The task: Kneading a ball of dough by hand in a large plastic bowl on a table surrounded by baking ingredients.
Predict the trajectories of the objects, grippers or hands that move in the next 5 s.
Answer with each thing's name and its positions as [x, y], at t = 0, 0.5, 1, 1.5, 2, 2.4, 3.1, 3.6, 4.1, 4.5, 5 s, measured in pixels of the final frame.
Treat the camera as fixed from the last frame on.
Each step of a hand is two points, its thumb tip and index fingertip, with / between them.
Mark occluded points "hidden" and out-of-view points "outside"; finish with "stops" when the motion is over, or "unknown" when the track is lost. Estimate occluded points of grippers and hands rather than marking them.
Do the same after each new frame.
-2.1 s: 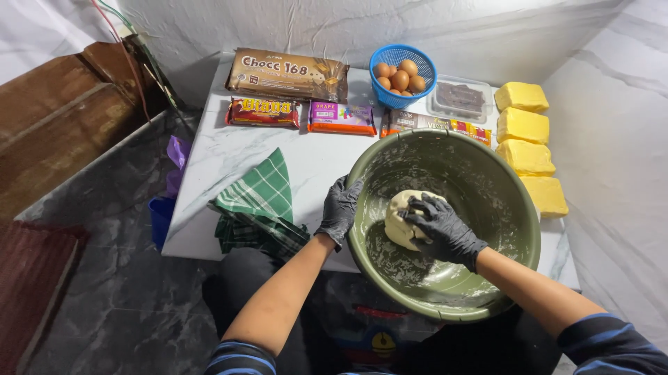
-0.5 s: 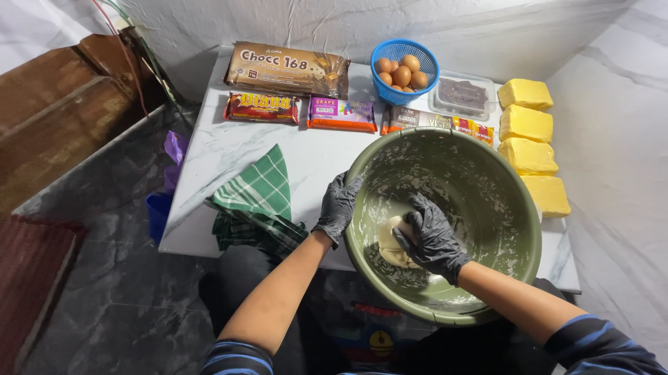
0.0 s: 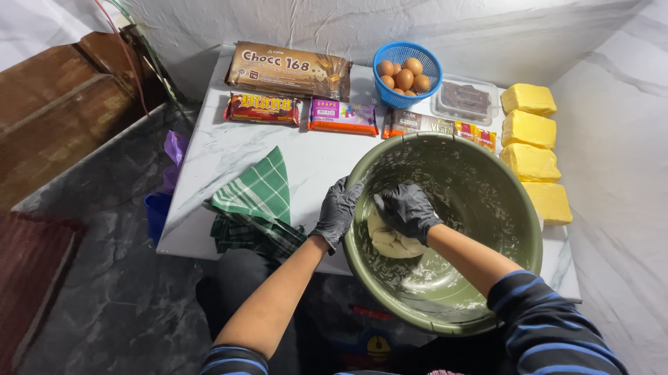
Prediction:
ball of pale dough: [397, 229] [400, 224] [409, 253] [405, 238] [399, 218] [402, 221] [380, 247] [391, 228] [387, 219] [386, 213] [386, 188]
large green plastic bowl: [443, 232] [445, 233] [444, 232] [443, 229] [444, 228] [445, 229] [442, 230] [445, 227] [444, 228] [444, 231] [445, 217]
right hand: [376, 208]/[392, 212] [378, 192]/[396, 194] [387, 260]/[392, 224] [379, 237]/[392, 221] [373, 185]/[384, 186] [433, 179]/[433, 199] [366, 221]/[363, 209] [388, 168]/[390, 166] [370, 257]/[360, 243] [365, 223]/[376, 219] [395, 147]/[394, 157]

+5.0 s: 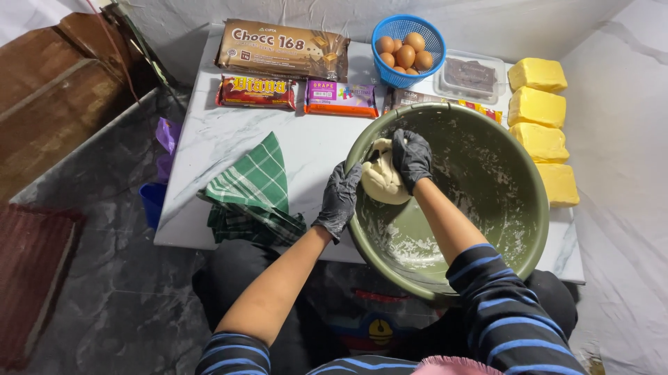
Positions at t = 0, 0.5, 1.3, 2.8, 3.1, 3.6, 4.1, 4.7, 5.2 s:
ball of pale dough: [386, 173] [395, 219] [393, 201] [439, 220] [447, 216] [434, 200] [438, 194] [429, 179] [418, 188]
right hand: [396, 129]/[394, 140] [392, 187]/[395, 205] [383, 210]/[388, 187] [447, 240]/[437, 208] [438, 204]/[445, 177] [421, 161]/[426, 172] [438, 170]/[459, 155] [440, 170]/[432, 161] [435, 202]/[428, 160]

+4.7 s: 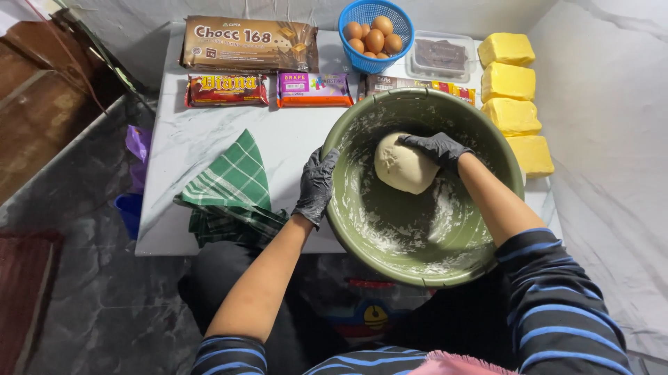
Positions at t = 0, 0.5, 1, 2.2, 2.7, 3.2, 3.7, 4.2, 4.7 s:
ball of pale dough: [406, 162] [396, 172] [395, 173] [410, 181] [411, 187] [411, 185] [413, 185] [377, 197] [366, 197]
left hand: [337, 147]/[326, 146] [338, 147]/[326, 144] [339, 150]/[328, 143] [341, 153]/[330, 144] [342, 151]/[332, 142] [346, 155]/[334, 148] [332, 167]/[321, 156] [330, 176]/[324, 161] [330, 171]/[324, 154]
right hand: [414, 152]/[407, 144] [414, 184]/[403, 144] [363, 170]/[368, 166] [444, 186]/[450, 182] [422, 146]/[424, 161] [416, 150]/[422, 151] [418, 142]/[424, 165] [400, 163]/[399, 184] [363, 162]/[377, 172]

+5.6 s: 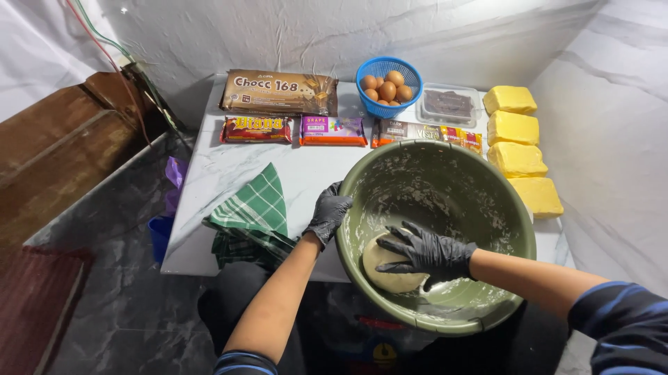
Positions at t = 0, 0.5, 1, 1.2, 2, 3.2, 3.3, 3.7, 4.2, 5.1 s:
ball of pale dough: [395, 262] [383, 259] [379, 256] [378, 255] [387, 227] [381, 241] [381, 250] [375, 250] [377, 240] [377, 228]
right hand: [427, 298]/[385, 269] [385, 258]/[364, 253] [386, 270]/[363, 241] [387, 277]/[362, 239] [387, 239]/[388, 207] [363, 228]/[355, 204] [367, 265]/[361, 219] [354, 257]/[350, 218] [353, 238]/[350, 209] [375, 192]/[376, 198]

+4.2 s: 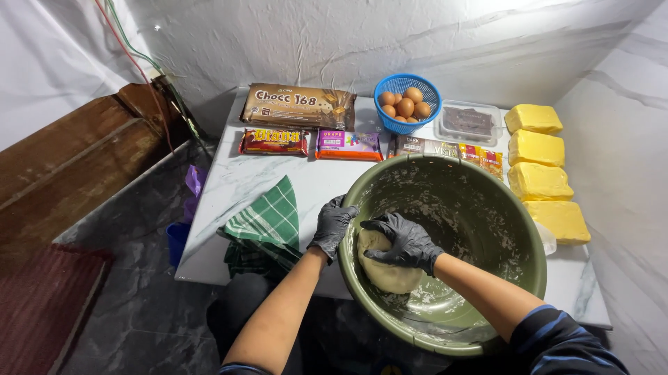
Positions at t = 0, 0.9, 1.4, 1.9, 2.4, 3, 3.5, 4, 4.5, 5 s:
ball of pale dough: [389, 257] [391, 244] [411, 275] [405, 294] [391, 270] [403, 235] [393, 246] [375, 255] [375, 250] [423, 222]
left hand: [358, 208]/[352, 199] [355, 212]/[350, 200] [356, 210]/[351, 201] [358, 210]/[359, 205] [365, 211]/[358, 198] [359, 210]/[354, 200] [357, 229]/[352, 213] [366, 205]/[356, 204] [365, 207]/[355, 205] [369, 211]/[360, 203]
right hand: [365, 254]/[363, 224] [389, 207]/[391, 213] [408, 232]/[418, 246] [394, 304]/[404, 253] [365, 257]/[373, 235] [464, 195]/[461, 204] [413, 208]/[415, 226] [374, 229]/[381, 215] [369, 225]/[373, 212] [399, 191]/[401, 188]

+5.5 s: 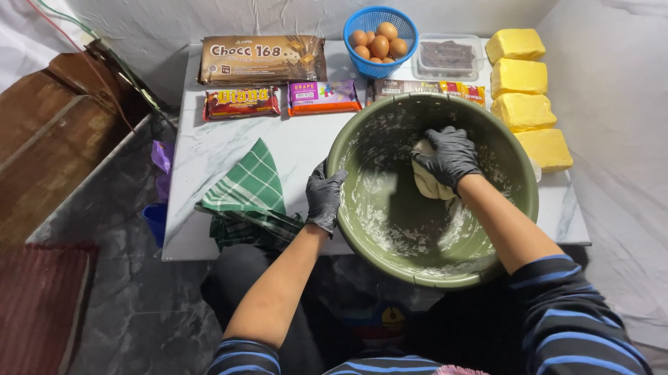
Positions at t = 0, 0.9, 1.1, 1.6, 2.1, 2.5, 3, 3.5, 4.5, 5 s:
ball of pale dough: [436, 170] [426, 230] [399, 222] [385, 206] [384, 182] [405, 167] [406, 168] [374, 201] [376, 188] [395, 222]
left hand: [350, 165]/[339, 157] [357, 165]/[343, 156] [357, 162]/[344, 155] [351, 165]/[339, 158] [352, 168]/[341, 160] [351, 169]/[341, 161] [352, 167]/[341, 156] [350, 179]/[338, 168] [349, 186]/[341, 171] [347, 190]/[341, 171]
right hand: [416, 156]/[426, 140] [434, 231]/[441, 226] [390, 214]/[403, 211] [362, 204]/[363, 176] [363, 169]/[365, 152] [435, 136]/[430, 143] [431, 134]/[433, 140] [352, 185]/[361, 186] [370, 140]/[380, 151] [404, 231]/[413, 229]

